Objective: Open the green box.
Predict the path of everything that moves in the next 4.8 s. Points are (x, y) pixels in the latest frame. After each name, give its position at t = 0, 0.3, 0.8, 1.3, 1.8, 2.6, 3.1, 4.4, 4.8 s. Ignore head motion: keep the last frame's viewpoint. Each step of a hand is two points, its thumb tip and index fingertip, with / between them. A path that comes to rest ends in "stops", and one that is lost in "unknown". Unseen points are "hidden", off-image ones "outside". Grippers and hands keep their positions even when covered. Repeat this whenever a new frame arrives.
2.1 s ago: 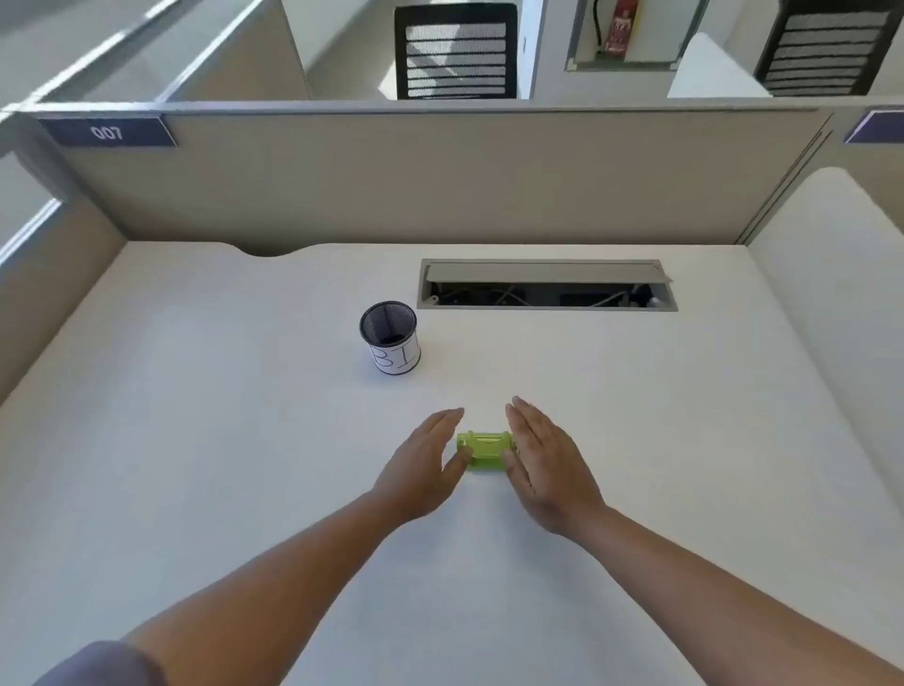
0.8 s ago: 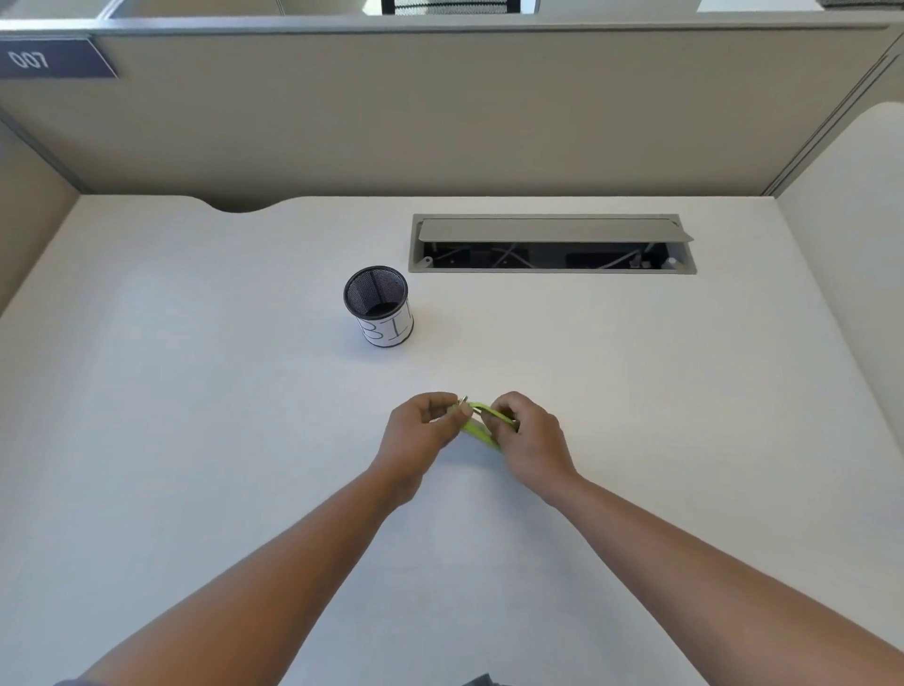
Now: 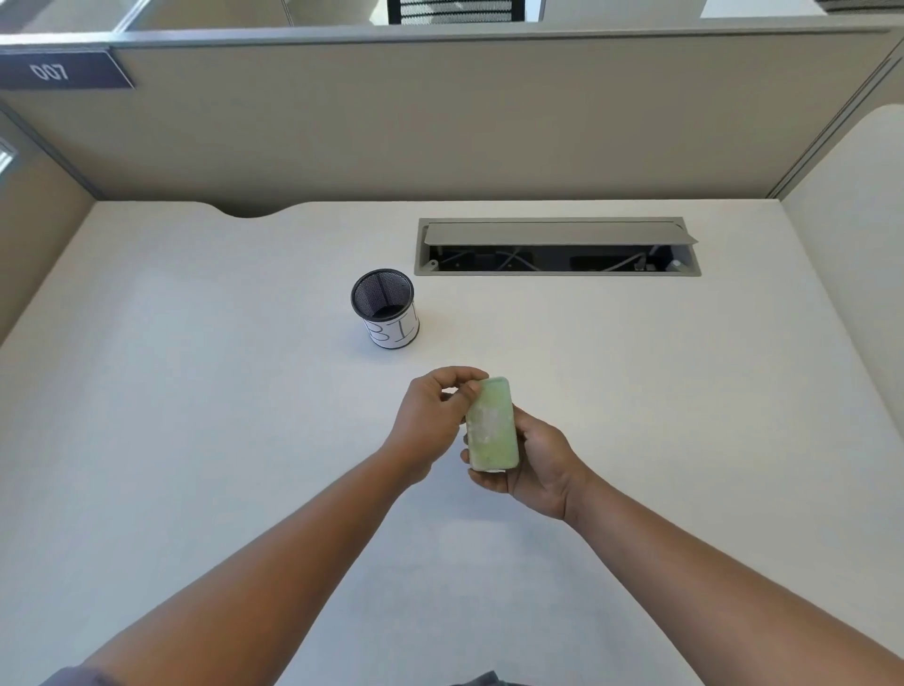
green hole punch (green box): (493, 424) (483, 400) (475, 405) (473, 408) (466, 408) (469, 408) (466, 410) (467, 401) (469, 401)
clear plastic tray: (490, 424) (483, 423) (472, 420) (461, 417) hidden hidden hidden hidden hidden
left hand: (473, 383)/(486, 381) (462, 372)/(503, 387) (455, 380)/(498, 374) (455, 385)/(495, 374) (451, 380)/(488, 390) (453, 379)/(493, 394) (461, 375)/(488, 388) (440, 372)/(498, 374) (443, 373)/(500, 376)
right hand: (493, 406)/(462, 420) (475, 393)/(492, 401) (468, 402)/(483, 360) (473, 416)/(479, 368) (465, 415)/(470, 368) (479, 425)/(475, 371) (478, 424)/(468, 367) (478, 420)/(473, 361) (479, 418)/(474, 358)

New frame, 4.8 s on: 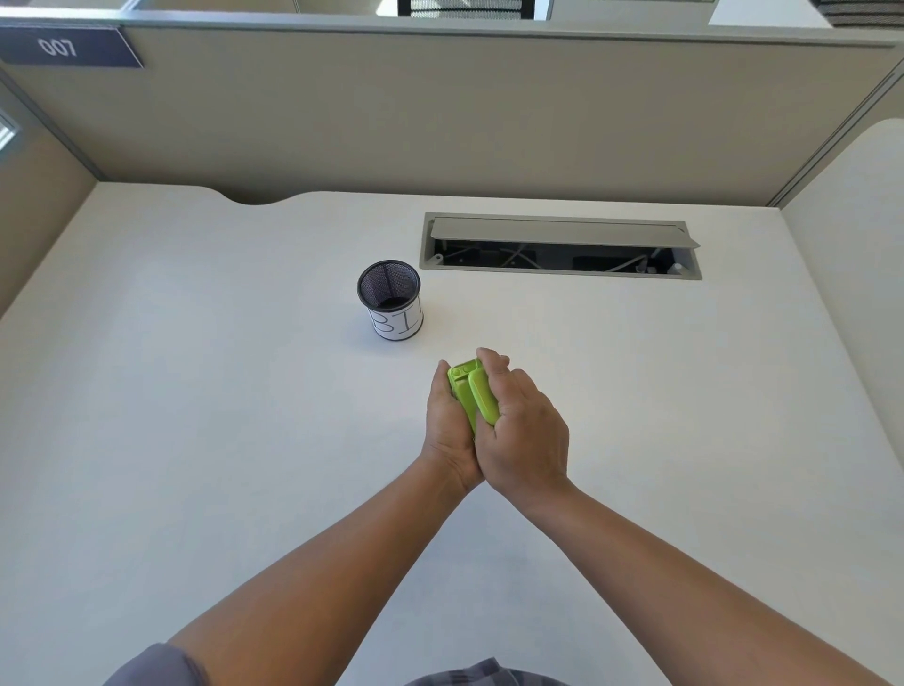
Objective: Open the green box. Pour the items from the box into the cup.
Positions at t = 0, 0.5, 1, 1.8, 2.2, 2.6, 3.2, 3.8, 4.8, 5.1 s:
green hole punch (green box): (475, 392) (483, 389) (499, 381) (521, 377) (503, 398) (496, 406) (500, 404) (522, 420) stops
clear plastic tray: hidden (464, 409) (473, 405) (463, 405) (449, 406) (444, 403) (449, 398) (437, 352) (413, 285) (411, 281)
white paper bits: hidden hidden (479, 405) (469, 401) (455, 400) (451, 399) (454, 395) (442, 349) (420, 282) (417, 278)
left hand: (448, 364)/(506, 369) (453, 364)/(508, 374) (447, 359)/(507, 369) (438, 357)/(493, 372) (428, 358)/(480, 373) (424, 356)/(476, 370) (429, 353)/(479, 365) (404, 318)/(449, 314) (400, 309)/(371, 270) (408, 305)/(365, 263)
right hand: (484, 409)/(481, 350) (491, 380)/(497, 341) (506, 363)/(502, 338) (523, 371)/(511, 347) (509, 405)/(513, 358) (505, 427)/(502, 378) (487, 402)/(515, 359) (432, 397)/(452, 345) (419, 310)/(427, 278) (417, 304)/(423, 268)

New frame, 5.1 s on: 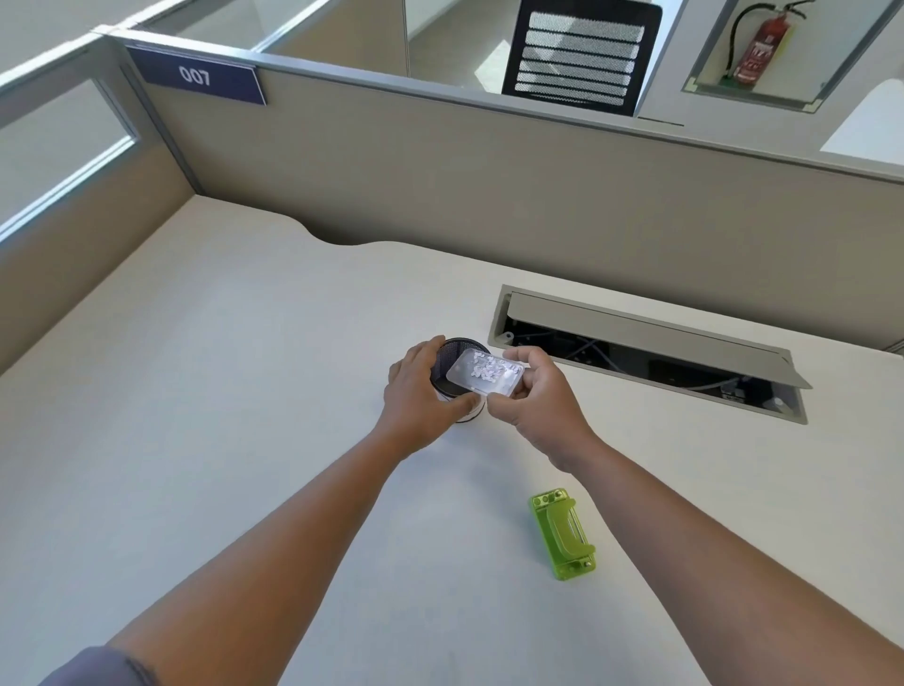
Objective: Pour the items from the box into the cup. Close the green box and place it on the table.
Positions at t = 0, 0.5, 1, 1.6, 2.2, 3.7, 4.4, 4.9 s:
green hole punch (green box): (564, 533) (564, 533) (564, 533) (564, 533) (564, 533) (564, 533) (564, 533) (550, 509)
clear plastic tray: (486, 372) (476, 367) (466, 365) (460, 369) (464, 376) (493, 371) (515, 459) (496, 497)
white paper bits: (493, 369) (461, 369) (450, 384) stops
left hand: (476, 395)/(437, 337) (476, 393)/(439, 337) (478, 394)/(443, 338) (478, 394)/(440, 337) (469, 399)/(440, 339) (481, 406)/(435, 334) (507, 459)/(491, 447) (489, 489)/(492, 490)
right hand: (488, 400)/(501, 360) (487, 393)/(480, 341) (501, 364)/(479, 357) (499, 384)/(493, 387) (508, 397)/(499, 397) (514, 397)/(529, 389) (541, 489)/(556, 481) (547, 542)/(564, 502)

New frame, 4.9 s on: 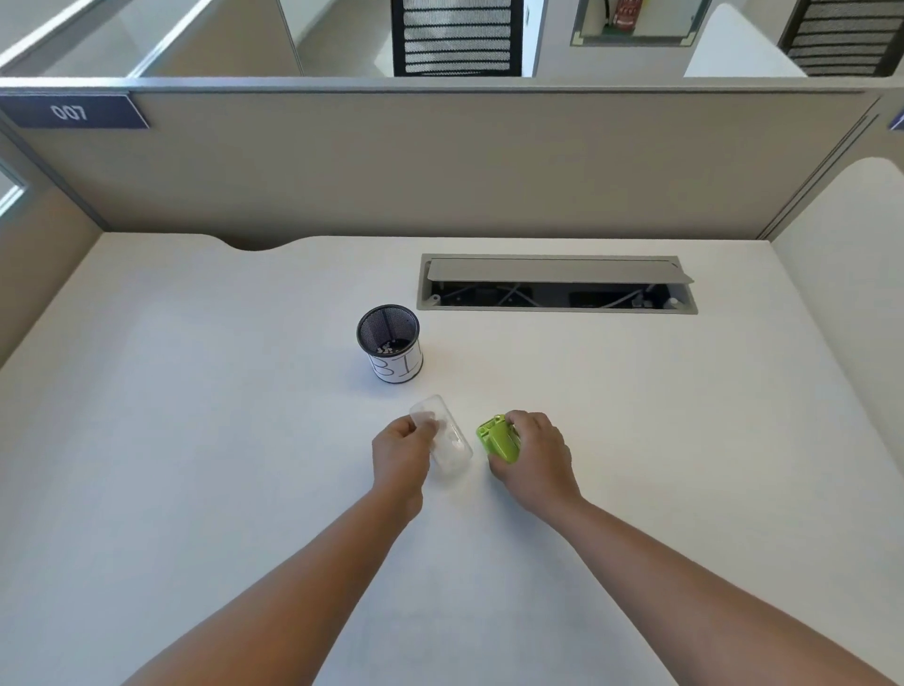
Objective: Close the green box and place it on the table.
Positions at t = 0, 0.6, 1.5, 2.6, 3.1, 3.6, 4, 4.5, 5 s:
green hole punch (green box): (499, 437) (516, 425) (507, 434) (486, 425) (481, 424) (480, 431) (482, 442) (484, 447) (486, 456)
clear plastic tray: (442, 433) (461, 452) (487, 446) hidden hidden hidden hidden hidden hidden
left hand: (435, 427)/(438, 427) (452, 442)/(458, 438) (482, 436)/(497, 430) (466, 428)/(476, 420) (464, 440)/(467, 417) (458, 421)/(472, 414) (464, 424)/(468, 421) (469, 427)/(472, 423) (482, 441)/(480, 438)
right hand: (493, 459)/(504, 423) (530, 431)/(526, 401) (524, 444)/(507, 406) (489, 447)/(497, 430) (495, 449)/(501, 422) (495, 457)/(499, 420) (516, 438)/(498, 425) (519, 431)/(506, 434) (508, 437)/(502, 440)

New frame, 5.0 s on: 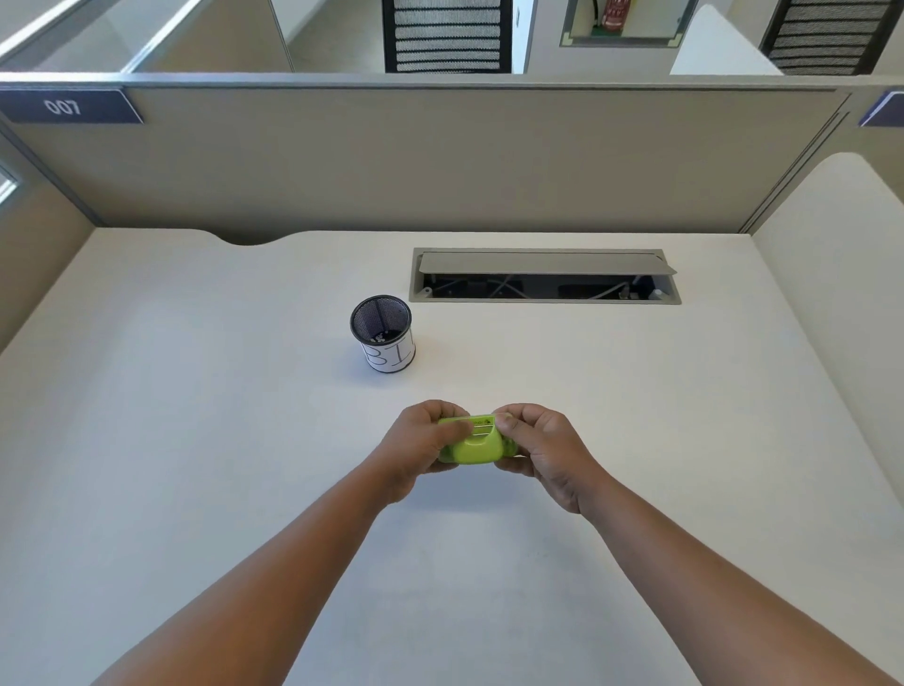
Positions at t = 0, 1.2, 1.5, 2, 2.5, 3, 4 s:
left hand: (472, 424)/(470, 422) (465, 411)/(468, 413) (451, 420)/(455, 422) (462, 424)/(467, 414) (474, 455)/(470, 421) (472, 451)/(468, 430) (475, 441)/(461, 397)
right hand: (497, 419)/(491, 423) (482, 441)/(485, 418) (515, 429)/(502, 423) (520, 430)/(514, 422) (508, 465)/(510, 418) (503, 451)/(500, 436) (507, 446)/(523, 393)

